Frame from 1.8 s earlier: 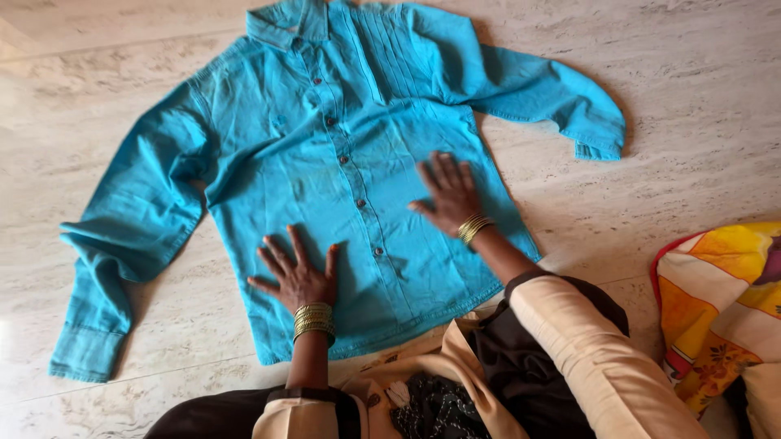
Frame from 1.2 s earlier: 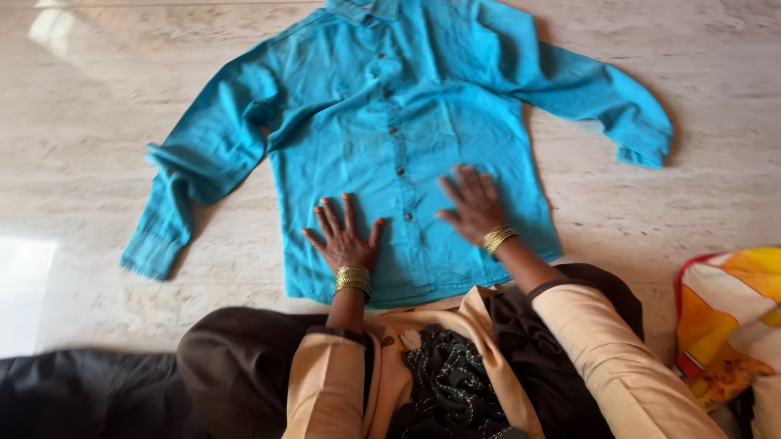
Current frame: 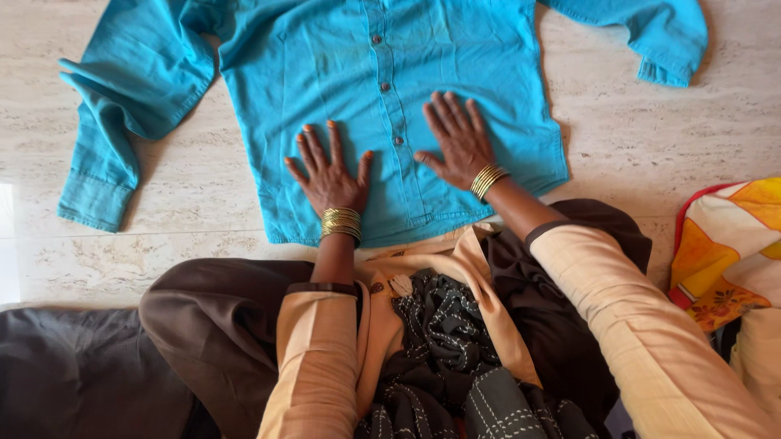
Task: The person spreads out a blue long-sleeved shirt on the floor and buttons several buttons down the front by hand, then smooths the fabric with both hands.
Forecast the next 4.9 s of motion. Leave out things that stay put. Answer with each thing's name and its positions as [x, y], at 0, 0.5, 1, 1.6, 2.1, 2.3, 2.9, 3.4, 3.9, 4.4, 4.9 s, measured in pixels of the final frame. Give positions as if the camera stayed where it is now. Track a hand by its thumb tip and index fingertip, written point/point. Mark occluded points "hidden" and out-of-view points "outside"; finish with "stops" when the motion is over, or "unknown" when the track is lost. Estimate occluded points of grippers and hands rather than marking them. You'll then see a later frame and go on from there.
blue long-sleeved shirt: [378, 55] [382, 53] [380, 62] [380, 60] [377, 55] [384, 55] [395, 55] [399, 59] [398, 64] [395, 73] [396, 78]
left hand: [369, 149]/[327, 120] [442, 192]/[416, 147] [452, 240]/[443, 192] [451, 238]/[447, 183] [449, 237]/[443, 183] [452, 236]/[447, 182] [459, 232]/[450, 176] [458, 233]/[450, 177] [458, 232]/[450, 177] [372, 126]/[343, 91] [375, 129]/[340, 91]
right hand: [418, 152]/[431, 100] [426, 151]/[435, 107] [395, 164]/[397, 111] [407, 74]/[417, 22] [427, 101]/[433, 45] [436, 81]/[453, 26] [435, 97]/[442, 45] [430, 86]/[451, 33] [394, 140]/[398, 88] [394, 146]/[400, 96] [389, 158]/[396, 108]

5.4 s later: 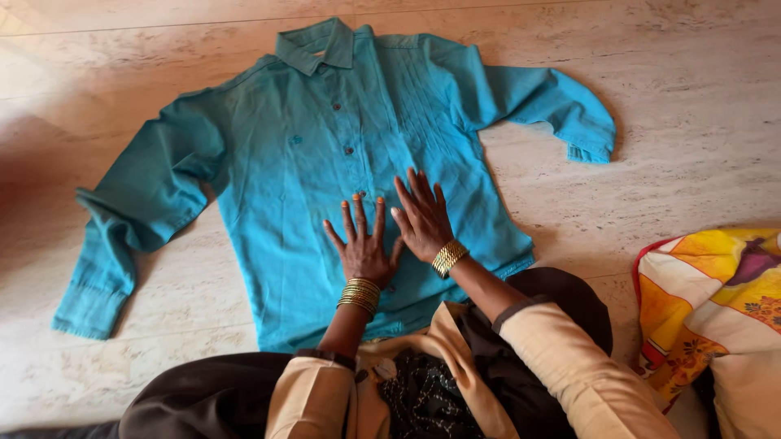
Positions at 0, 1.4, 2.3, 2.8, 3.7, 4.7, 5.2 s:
blue long-sleeved shirt: [360, 195] [362, 186] [362, 187] [364, 217] [323, 130] [327, 149] [363, 137]
left hand: [399, 236]/[374, 200] [413, 241]/[383, 198] [403, 237]/[364, 203] [281, 204]/[231, 182] [324, 192]/[292, 164] [309, 233]/[274, 214] [362, 242]/[310, 223]
right hand: [392, 214]/[395, 181] [427, 156]/[448, 121] [384, 202]/[390, 154] [432, 154]/[456, 114] [358, 216]/[360, 168] [411, 196]/[432, 158] [434, 207]/[457, 167]

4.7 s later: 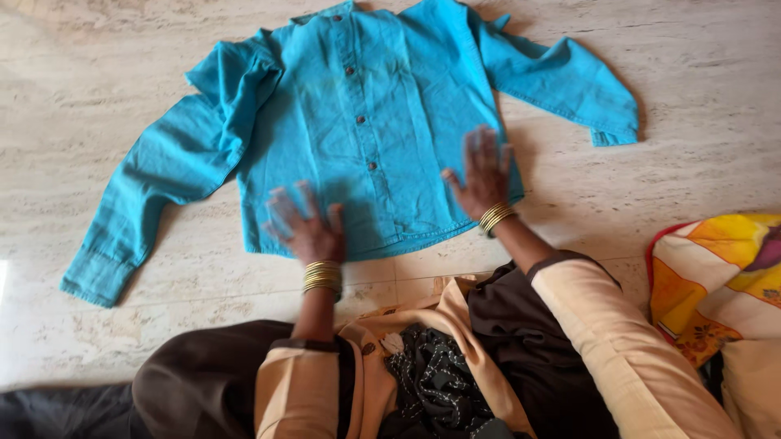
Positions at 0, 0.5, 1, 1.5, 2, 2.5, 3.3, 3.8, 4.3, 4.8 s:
blue long-sleeved shirt: [360, 119] [397, 108] [396, 128] [403, 128] [402, 136] [399, 132] [399, 131] [414, 159] [416, 184] [410, 175]
left hand: [336, 205]/[302, 183] [389, 218]/[338, 195] [418, 260]/[390, 223] [451, 263]/[435, 233] [456, 238]/[433, 194] [452, 239]/[426, 195] [450, 235]/[418, 190] [466, 266]/[436, 220] [402, 199]/[380, 168] [391, 188]/[360, 157]
right hand: [443, 173]/[467, 136] [465, 187]/[492, 147] [446, 240]/[436, 229] [468, 197]/[474, 173] [458, 164]/[479, 127] [427, 152]/[445, 109] [480, 122]/[516, 91] [428, 208]/[432, 170] [423, 188]/[436, 148] [433, 168]/[451, 127]

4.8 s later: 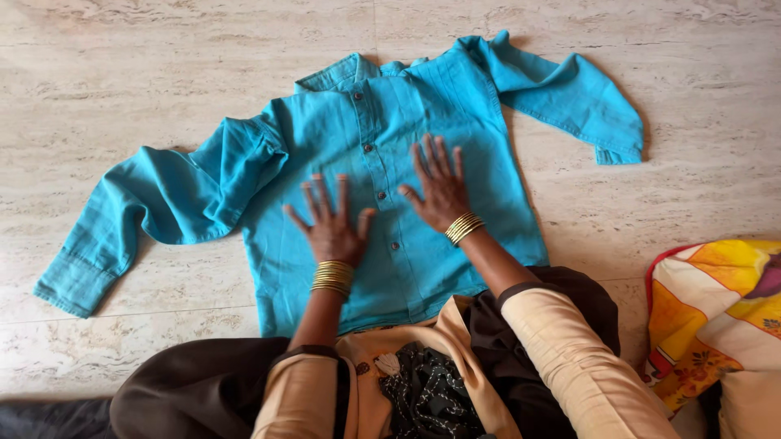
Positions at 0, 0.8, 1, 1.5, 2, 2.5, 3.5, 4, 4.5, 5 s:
blue long-sleeved shirt: [382, 195] [390, 220] [395, 232] [396, 228] [361, 109] [367, 134] [355, 181] [355, 200] [347, 179] [352, 179]
left hand: [362, 209]/[330, 178] [397, 283]/[376, 255] [317, 215]/[301, 212] [299, 196]/[287, 186] [359, 178]/[328, 145] [384, 266]/[351, 231] [324, 227]/[269, 208] [319, 206]/[277, 177] [358, 200]/[325, 166] [346, 205]/[305, 175]
right hand: [405, 187]/[422, 145] [406, 257]/[418, 231] [431, 195]/[431, 189] [425, 145]/[426, 119] [363, 170]/[369, 126] [382, 262]/[390, 230] [426, 214]/[438, 202] [406, 192]/[420, 152] [371, 210]/[376, 162] [402, 192]/[413, 149]

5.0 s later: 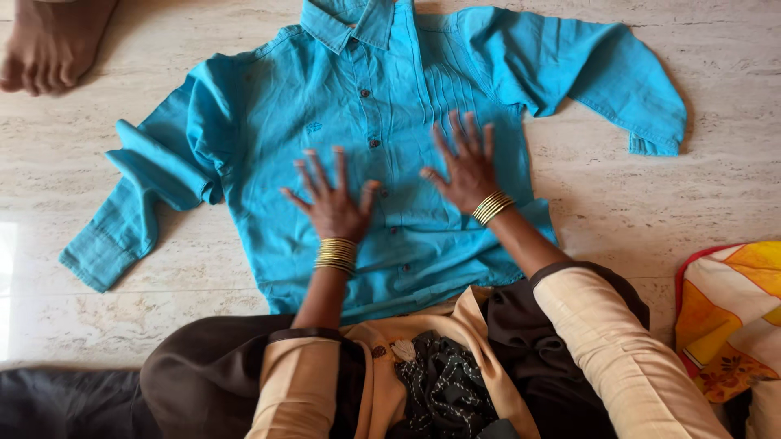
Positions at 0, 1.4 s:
blue long-sleeved shirt: [376, 156] [382, 181]
left hand: [369, 182]/[329, 150] [351, 158]/[320, 123]
right hand: [426, 170]/[440, 126] [423, 141]/[445, 93]

